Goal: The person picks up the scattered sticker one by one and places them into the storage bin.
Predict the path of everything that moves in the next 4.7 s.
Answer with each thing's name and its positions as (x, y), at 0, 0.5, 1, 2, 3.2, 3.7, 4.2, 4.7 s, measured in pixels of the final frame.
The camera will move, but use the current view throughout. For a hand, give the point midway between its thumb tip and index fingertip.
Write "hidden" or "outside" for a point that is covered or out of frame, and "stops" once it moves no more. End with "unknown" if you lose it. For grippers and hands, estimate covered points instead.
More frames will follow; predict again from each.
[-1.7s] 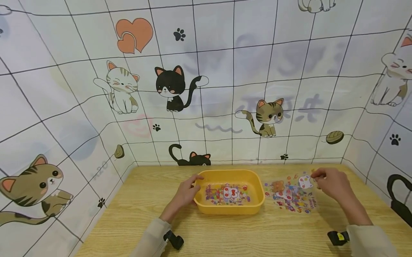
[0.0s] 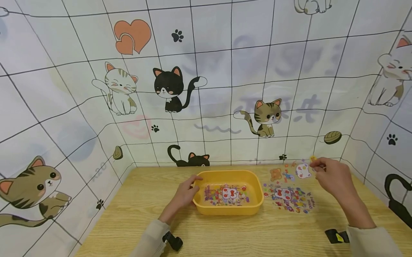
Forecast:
clear sticker sheet with brown bear and white cat: (292, 172) (291, 170) (287, 170) (262, 168) (229, 178) (221, 187) (222, 190) (223, 193)
right hand: (317, 167) (316, 165) (311, 164) (285, 159) (245, 169) (232, 172) (236, 177) (242, 182)

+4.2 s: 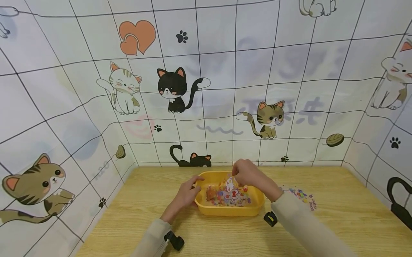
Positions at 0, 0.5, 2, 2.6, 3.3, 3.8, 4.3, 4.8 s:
right hand: (238, 177) (244, 183) (247, 188) (246, 187) (257, 178) (275, 180) (287, 183) (299, 187)

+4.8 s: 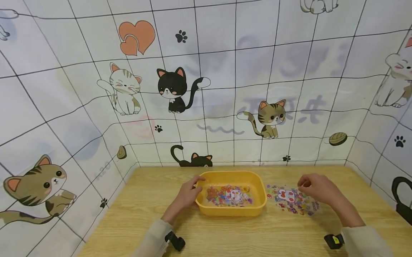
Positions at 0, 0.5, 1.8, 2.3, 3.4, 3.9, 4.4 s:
clear sticker sheet with red-bowed white character: (290, 196) (290, 196) (290, 196) (289, 195) (290, 192) (288, 190) (292, 186)
right hand: (302, 187) (309, 193) (310, 197) (312, 199) (314, 197) (313, 194) (315, 185)

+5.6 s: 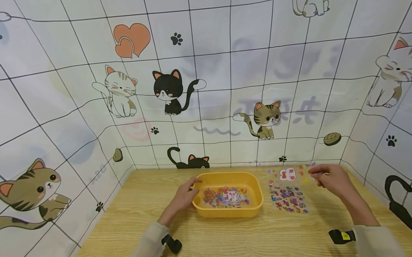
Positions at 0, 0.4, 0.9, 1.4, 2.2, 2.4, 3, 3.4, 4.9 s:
clear sticker sheet with red-bowed white character: (290, 174) (289, 171) (287, 169) (286, 168) (281, 169) (281, 168) (272, 170) (264, 172) (223, 187)
right hand: (314, 174) (314, 171) (313, 168) (311, 167) (307, 167) (306, 166) (296, 168) (287, 169) (235, 178)

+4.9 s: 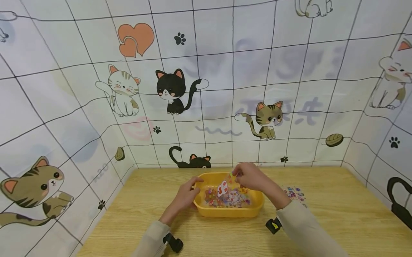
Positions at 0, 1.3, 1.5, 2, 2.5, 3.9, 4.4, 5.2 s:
right hand: (237, 178) (242, 182) (242, 183) (243, 185) (241, 187) (244, 190) (241, 187) (254, 176)

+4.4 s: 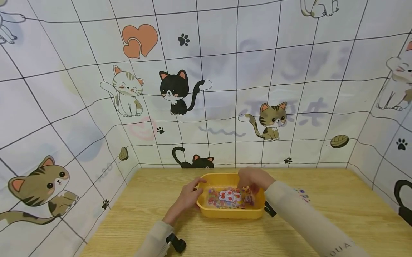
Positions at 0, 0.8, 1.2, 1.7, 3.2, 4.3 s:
right hand: (244, 188) (258, 178) (270, 178) (283, 185) (305, 192) (306, 197)

